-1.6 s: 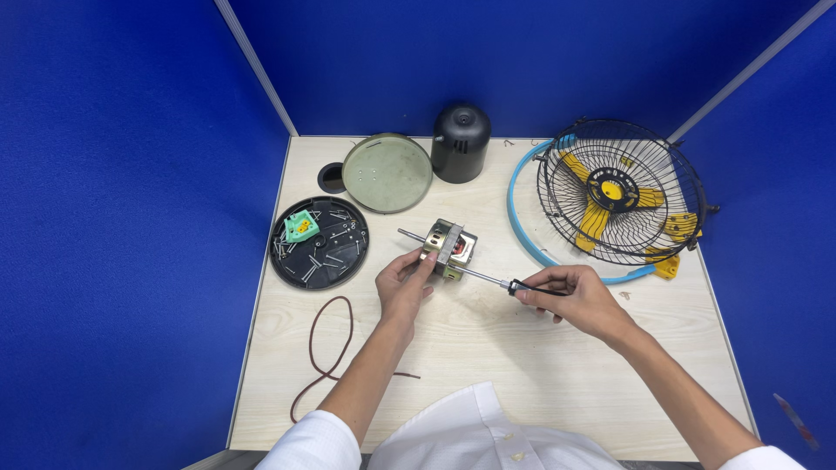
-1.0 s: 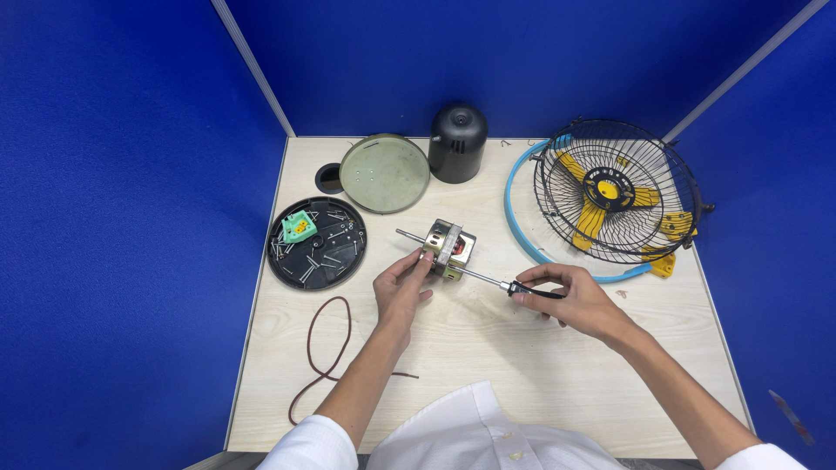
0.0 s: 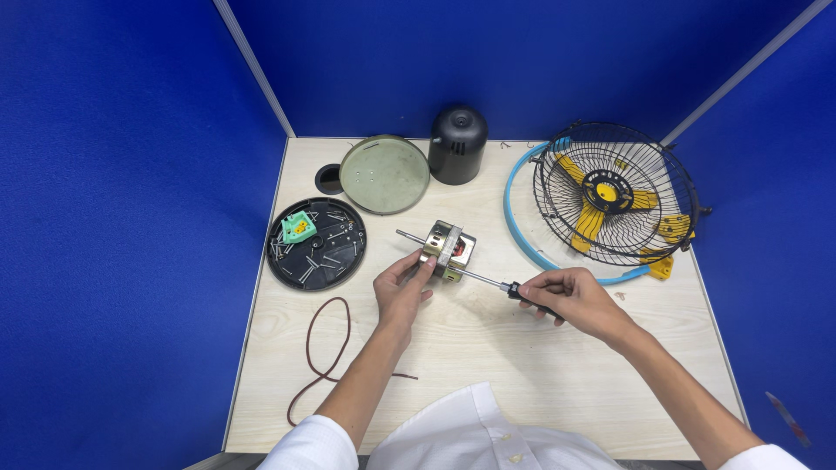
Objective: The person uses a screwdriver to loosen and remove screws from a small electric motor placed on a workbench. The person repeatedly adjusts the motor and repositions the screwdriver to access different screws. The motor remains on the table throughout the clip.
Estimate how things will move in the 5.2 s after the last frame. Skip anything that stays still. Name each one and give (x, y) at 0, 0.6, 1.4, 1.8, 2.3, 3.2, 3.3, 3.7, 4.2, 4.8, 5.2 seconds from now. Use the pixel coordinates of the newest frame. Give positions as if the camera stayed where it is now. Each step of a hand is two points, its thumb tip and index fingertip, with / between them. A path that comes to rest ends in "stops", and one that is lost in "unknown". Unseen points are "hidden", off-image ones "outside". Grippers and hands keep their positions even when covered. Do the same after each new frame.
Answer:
right hand: (523, 293)/(522, 297) (515, 308)/(520, 294) (513, 311)/(519, 292) (515, 299)/(517, 298) (514, 299)/(512, 307) (514, 312)/(518, 302) (513, 312)/(515, 304) (516, 299)/(515, 301) (505, 315)/(516, 298) (506, 306)/(513, 294) (510, 300)/(518, 293)

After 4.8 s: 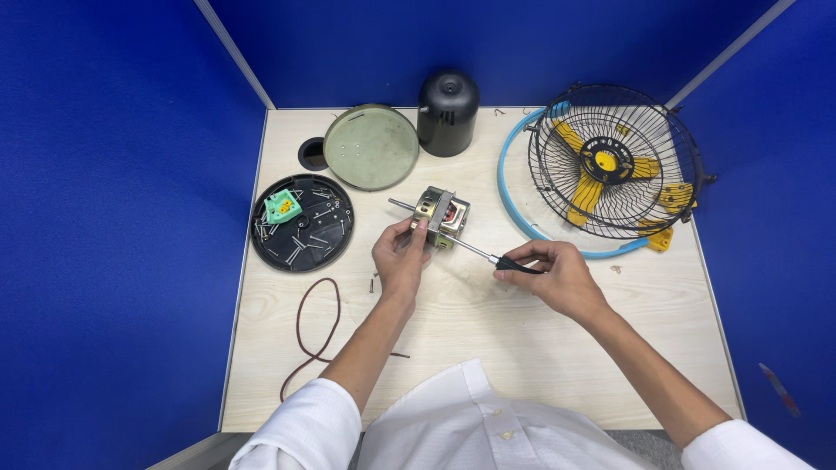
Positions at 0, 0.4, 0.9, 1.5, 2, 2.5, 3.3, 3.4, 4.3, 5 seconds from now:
black-handled screwdriver: (498, 261) (502, 257) (500, 259) (500, 257) (500, 261) (497, 263) (497, 263) (496, 262) (505, 261) (499, 223)
left hand: (424, 223)/(418, 222) (425, 221)/(418, 218) (425, 222)/(419, 218) (424, 222)/(419, 220) (425, 226)/(417, 221) (422, 227)/(413, 220) (420, 228)/(416, 223) (419, 230)/(415, 224) (418, 244)/(401, 229) (350, 244)/(344, 249)
right hand: (499, 278)/(506, 265) (503, 271)/(512, 263) (503, 263)/(504, 269) (500, 275)/(506, 261) (500, 277)/(504, 262) (499, 270)/(499, 270) (497, 281)/(504, 266) (498, 281)/(504, 266) (499, 279)/(509, 271) (481, 199)/(492, 236)

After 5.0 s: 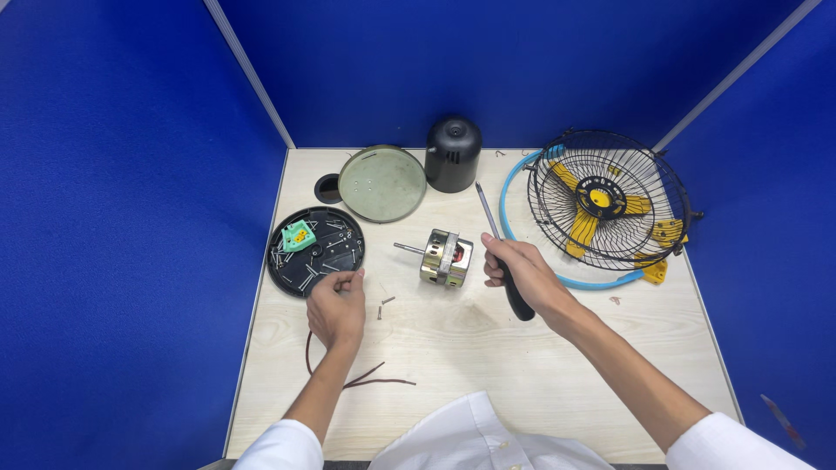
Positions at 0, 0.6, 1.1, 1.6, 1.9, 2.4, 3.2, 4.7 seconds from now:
black-handled screwdriver: (502, 256) (481, 253) (477, 257) (477, 250) (479, 243) (496, 246) (507, 259) (527, 265)
small silver screw: hidden hidden hidden (402, 220) (446, 214) (463, 227) (470, 244) (491, 248)
left hand: (361, 275)/(354, 280) (353, 260)/(339, 251) (347, 254)/(343, 253) (398, 213)/(401, 204) (443, 215)/(447, 205) (460, 226)/(463, 235) (464, 250)/(469, 244) (436, 243)/(430, 257)
right hand: (485, 233)/(495, 268) (468, 227)/(460, 265) (456, 237)/(456, 271) (443, 240)/(433, 255) (448, 218)/(440, 244) (468, 229)/(466, 249) (476, 242)/(470, 262) (494, 248)/(493, 264)

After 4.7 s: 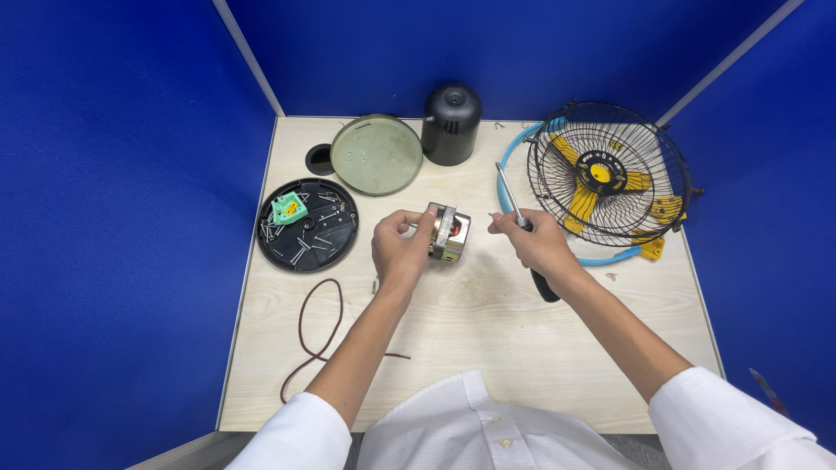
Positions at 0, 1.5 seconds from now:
black-handled screwdriver: (528, 232) (506, 208)
small metal electric motor: (447, 234) (455, 214)
small silver screw: (491, 215) (466, 206)
left hand: (435, 210)/(428, 225) (437, 200)/(434, 201)
right hand: (495, 215)/(492, 233) (473, 209)/(474, 209)

